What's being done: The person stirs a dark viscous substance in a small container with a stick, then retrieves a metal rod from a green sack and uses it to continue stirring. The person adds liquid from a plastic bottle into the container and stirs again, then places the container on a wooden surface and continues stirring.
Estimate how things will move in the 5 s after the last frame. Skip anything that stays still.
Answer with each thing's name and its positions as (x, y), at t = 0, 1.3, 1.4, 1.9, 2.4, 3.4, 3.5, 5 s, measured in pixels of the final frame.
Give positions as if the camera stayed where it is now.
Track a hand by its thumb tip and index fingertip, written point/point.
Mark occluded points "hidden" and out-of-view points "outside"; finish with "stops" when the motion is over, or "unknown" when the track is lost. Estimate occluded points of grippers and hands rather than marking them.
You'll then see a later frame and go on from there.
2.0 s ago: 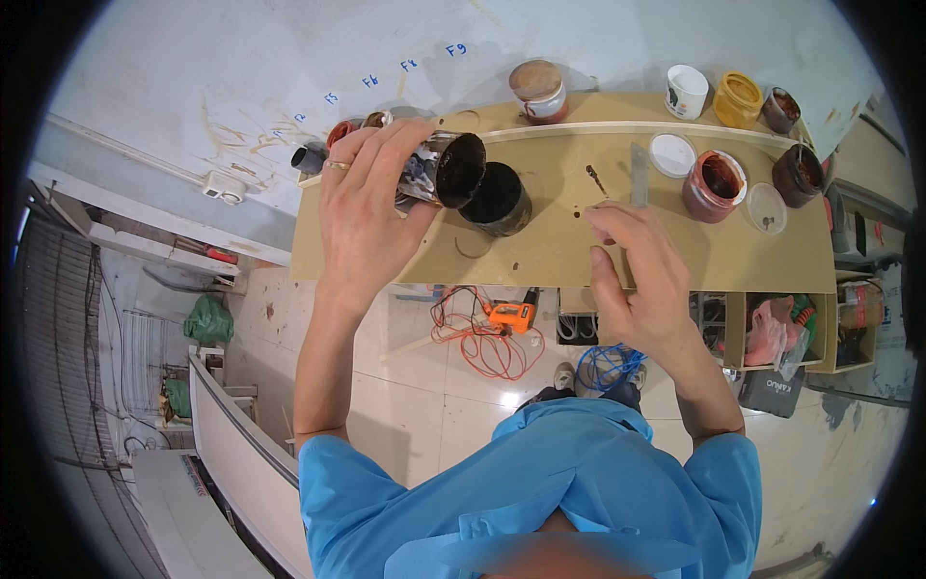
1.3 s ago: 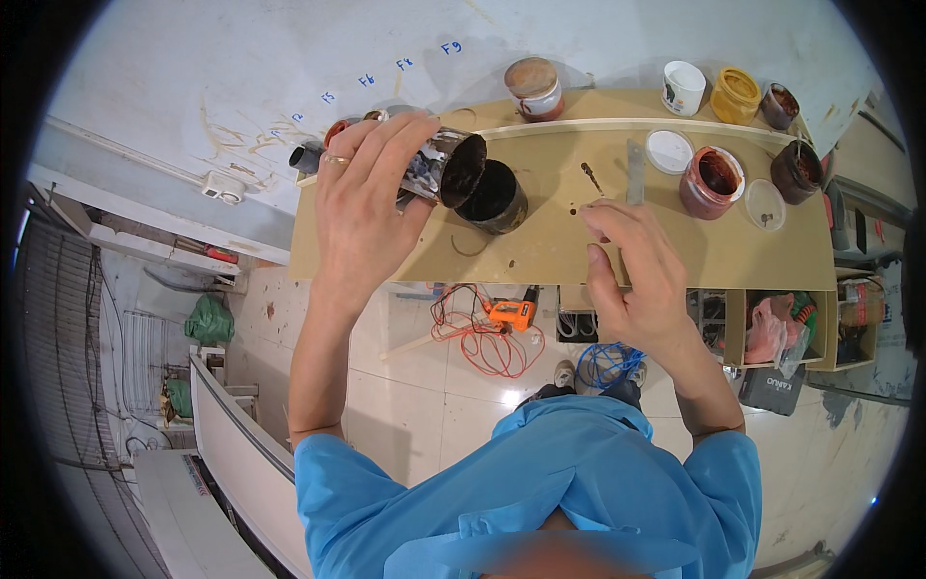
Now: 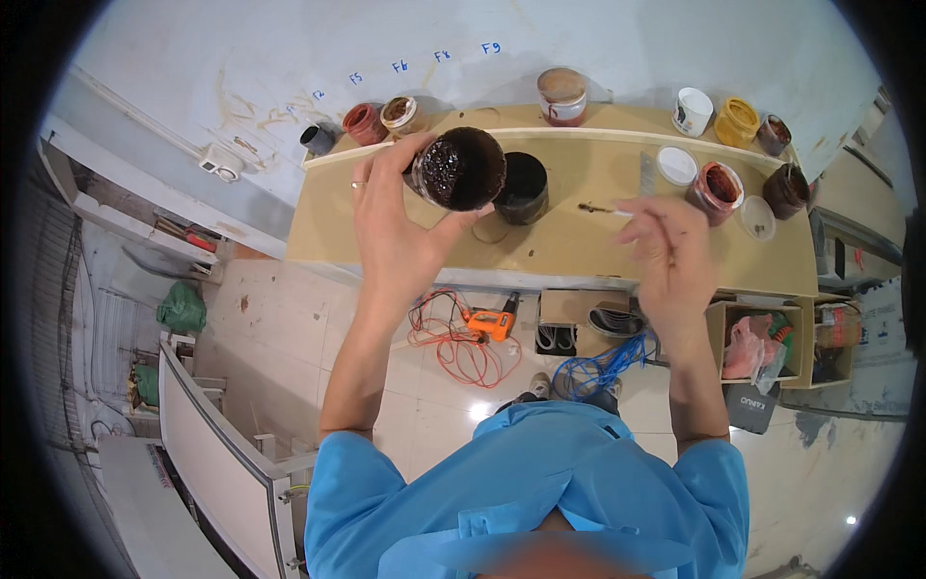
small cut can with dark paste: (456, 169) (724, 514) (723, 523) (720, 549) (716, 565) (776, 569) (780, 568) hidden
short thin stirring stick: (608, 211) (726, 542) (734, 545) (722, 566) (716, 578) (784, 577) (787, 576) hidden
left hand: (475, 206)/(431, 140) (706, 522)/(743, 504) (706, 529)/(744, 513) (703, 553)/(735, 544) (701, 569)/(726, 562) (768, 575)/(778, 569) (772, 574)/(782, 569) unknown
right hand: (644, 219)/(637, 205) (723, 546)/(728, 545) (728, 551)/(732, 551) (715, 572)/(718, 573) outside outside outside unknown

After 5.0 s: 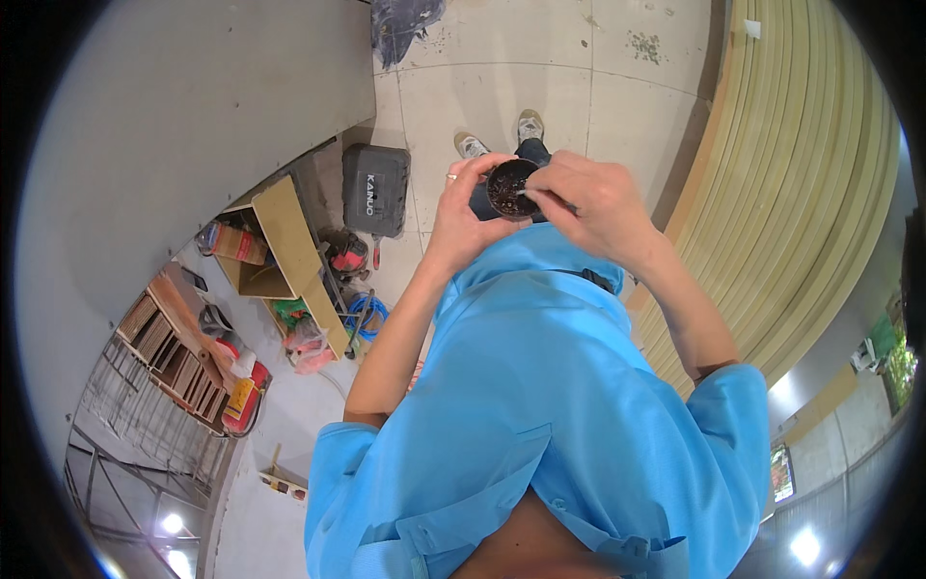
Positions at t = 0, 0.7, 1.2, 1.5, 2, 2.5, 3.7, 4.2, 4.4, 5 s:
small cut can with dark paste: (514, 190) (505, 189) (509, 201) (507, 206) (502, 218) (492, 210) (412, 263) (415, 390) (418, 415) (392, 434)
short thin stirring stick: (527, 193) (518, 197) (525, 192) (520, 212) (521, 215) (510, 211) (413, 247) (403, 383) (407, 410) (382, 433)
left hand: (526, 223)/(511, 163) (514, 225)/(497, 167) (517, 236)/(499, 179) (516, 241)/(497, 185) (509, 243)/(492, 191) (501, 236)/(482, 180) (440, 266)/(388, 262) (426, 383)/(409, 399) (428, 408)/(414, 424) (397, 429)/(392, 441)
right hand: (543, 192)/(546, 191) (534, 194)/(534, 190) (534, 200)/(536, 198) (534, 213)/(536, 209) (532, 224)/(531, 220) (524, 220)/(523, 217) (371, 241)/(363, 234) (431, 392)/(390, 388) (433, 417)/(399, 420) (383, 433)/(378, 430)

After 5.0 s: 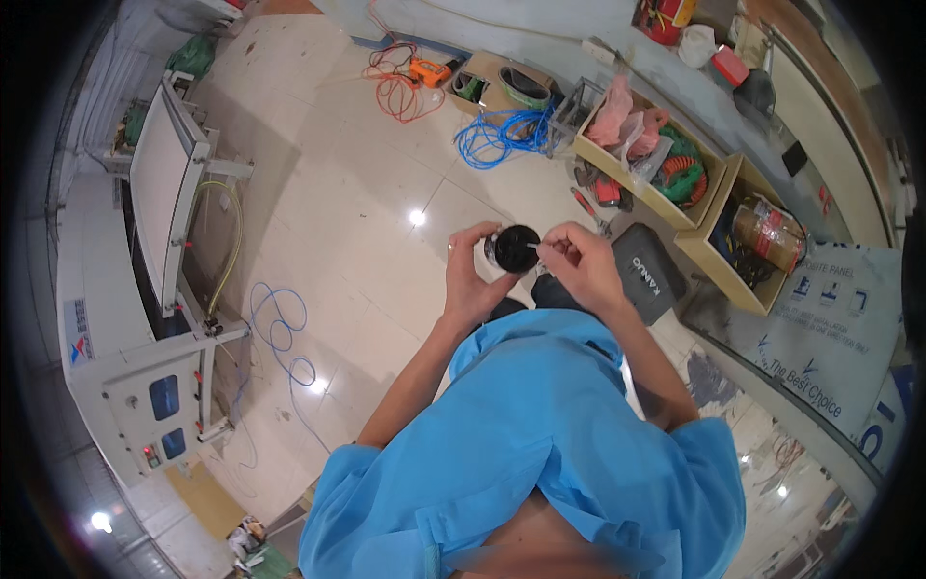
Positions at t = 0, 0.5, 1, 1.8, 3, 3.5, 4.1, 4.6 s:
small cut can with dark paste: (514, 249) (544, 214) (617, 358) (686, 514) (763, 544) (789, 546) (818, 528) (835, 514)
short thin stirring stick: (535, 246) (570, 226) (622, 407) (679, 536) (762, 554) (793, 539) (820, 521) (838, 509)
left hand: (520, 272)/(492, 226) (537, 237)/(538, 183) (594, 369)/(633, 342) (672, 516)/(698, 509) (757, 548)/(769, 539) (784, 548)/(793, 545) (814, 532)/(820, 525) (834, 517)/(838, 512)
right hand: (541, 255)/(548, 245) (579, 240)/(585, 238) (617, 421)/(619, 425) (670, 545)/(668, 543) (755, 560)/(755, 558) (786, 545)/(788, 541) (816, 525)/(819, 519) (832, 516)/(836, 510)

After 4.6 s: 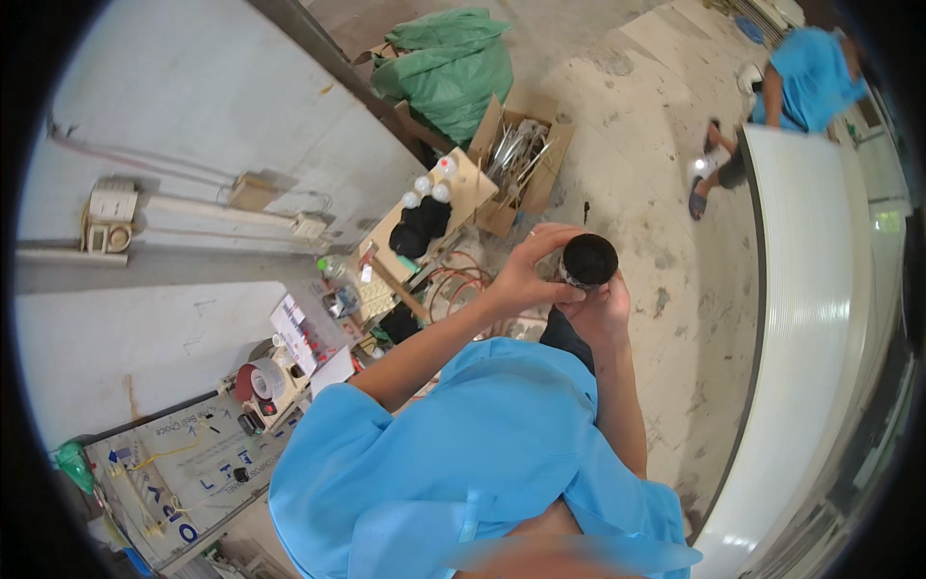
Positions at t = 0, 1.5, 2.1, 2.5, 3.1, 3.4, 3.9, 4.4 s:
small cut can with dark paste: (587, 262) (405, 57) (465, 25) (436, 35) (456, 58) (465, 63) (472, 67) (445, 65)
short thin stirring stick: (586, 217) hidden (385, 80) (380, 63) (383, 54) (388, 49) (392, 53) (384, 55)
green woven sack: (446, 69) (446, 69) (470, 53) (454, 37) stops
left hand: (575, 295)/(583, 238) (427, 68)/(402, 77) (417, 77)/(385, 75) (418, 58)/(384, 57) (421, 53)/(388, 49) stops
right hand: (613, 254)/(576, 245) (406, 47)/(402, 56) (461, 20)/(458, 31) (434, 29)/(431, 37) (467, 59)/(444, 58) (479, 64)/(455, 61) (485, 65)/(462, 63) (461, 66)/(436, 62)

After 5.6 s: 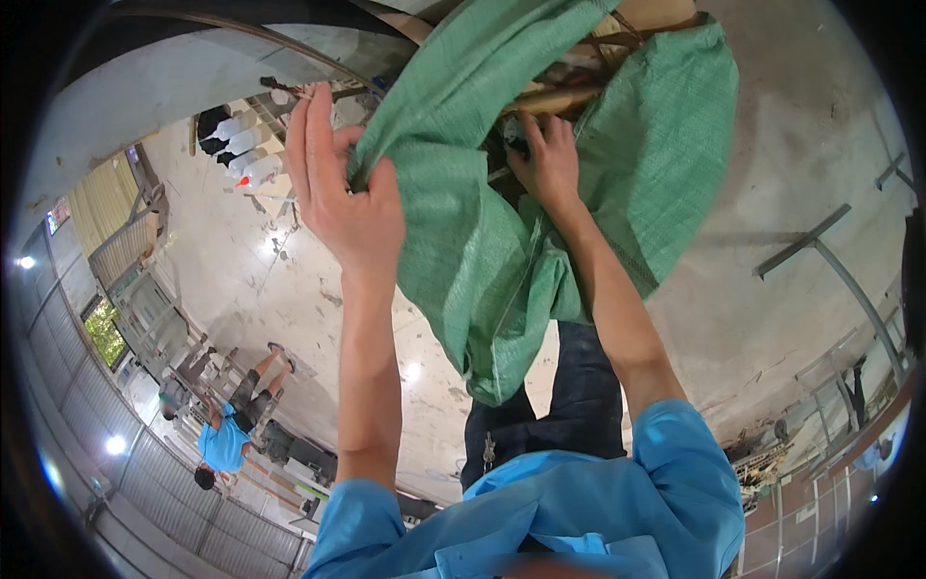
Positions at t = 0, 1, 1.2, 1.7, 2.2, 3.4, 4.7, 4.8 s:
small cut can with dark paste: (518, 135) (541, 116) (525, 127) (529, 122) (649, 76) (615, 210) (187, 386) (175, 367)
short thin stirring stick: (287, 90) (297, 71) (296, 69) (302, 71) (291, 72) hidden (162, 376) (151, 357)
green woven sack: (528, 203) (538, 195) (539, 193) (543, 187) (533, 203) (564, 123) stops
left hand: (361, 158)/(324, 87) (365, 146)/(330, 74) (364, 148)/(331, 78) (371, 151)/(334, 81) (366, 144)/(333, 76) (453, 236)/(373, 166) (205, 398)/(167, 375) (187, 376)/(154, 352)
right hand: (513, 151)/(526, 107) (526, 135)/(543, 94) (525, 140)/(542, 97) (530, 132)/(548, 88) (605, 89)/(645, 71) (654, 204)/(590, 171) (235, 337)/(241, 331) (254, 294)/(263, 289)

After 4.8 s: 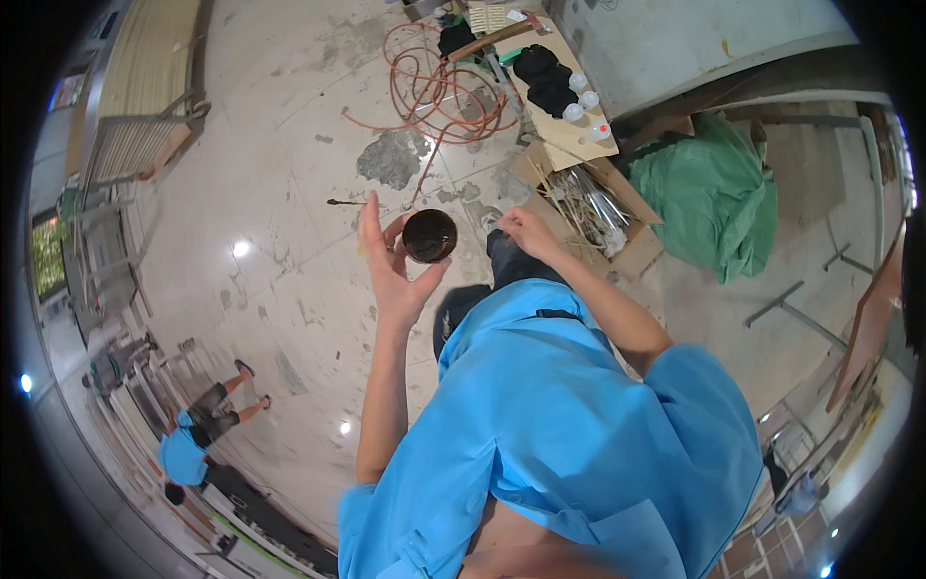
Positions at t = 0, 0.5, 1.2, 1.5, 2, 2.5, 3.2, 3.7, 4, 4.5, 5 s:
small cut can with dark paste: (428, 236) (449, 139) (493, 94) (526, 114) (563, 165) (561, 166) (563, 168) (565, 160) (563, 156) (558, 166) (563, 176)
short thin stirring stick: (349, 203) (399, 118) (477, 18) (522, 20) (580, 66) (579, 69) (586, 73) (588, 63) (588, 58) (595, 69) (596, 84)
long thin metal rod: hidden hidden (558, 145) (567, 218) (609, 278) (588, 299) (595, 289) (596, 288) (592, 291) (598, 305) (620, 296)
left hand: (446, 259)/(372, 194) (450, 163)/(428, 98) (478, 123)/(495, 29) (508, 143)/(543, 42) (538, 189)/(595, 90) (537, 193)/(593, 94) (535, 188)/(599, 100) (536, 181)/(601, 92) (536, 187)/(601, 91) (529, 178)/(605, 99) (535, 174)/(613, 118)
right hand: (503, 219)/(505, 220) (596, 171)/(590, 177) (544, 134)/(544, 118) (550, 193)/(551, 169) (580, 251)/(588, 221) (577, 268)/(580, 237) (578, 264)/(584, 233) (587, 259)/(590, 233) (578, 252)/(577, 231) (586, 268)/(591, 245) (607, 270)/(603, 252)

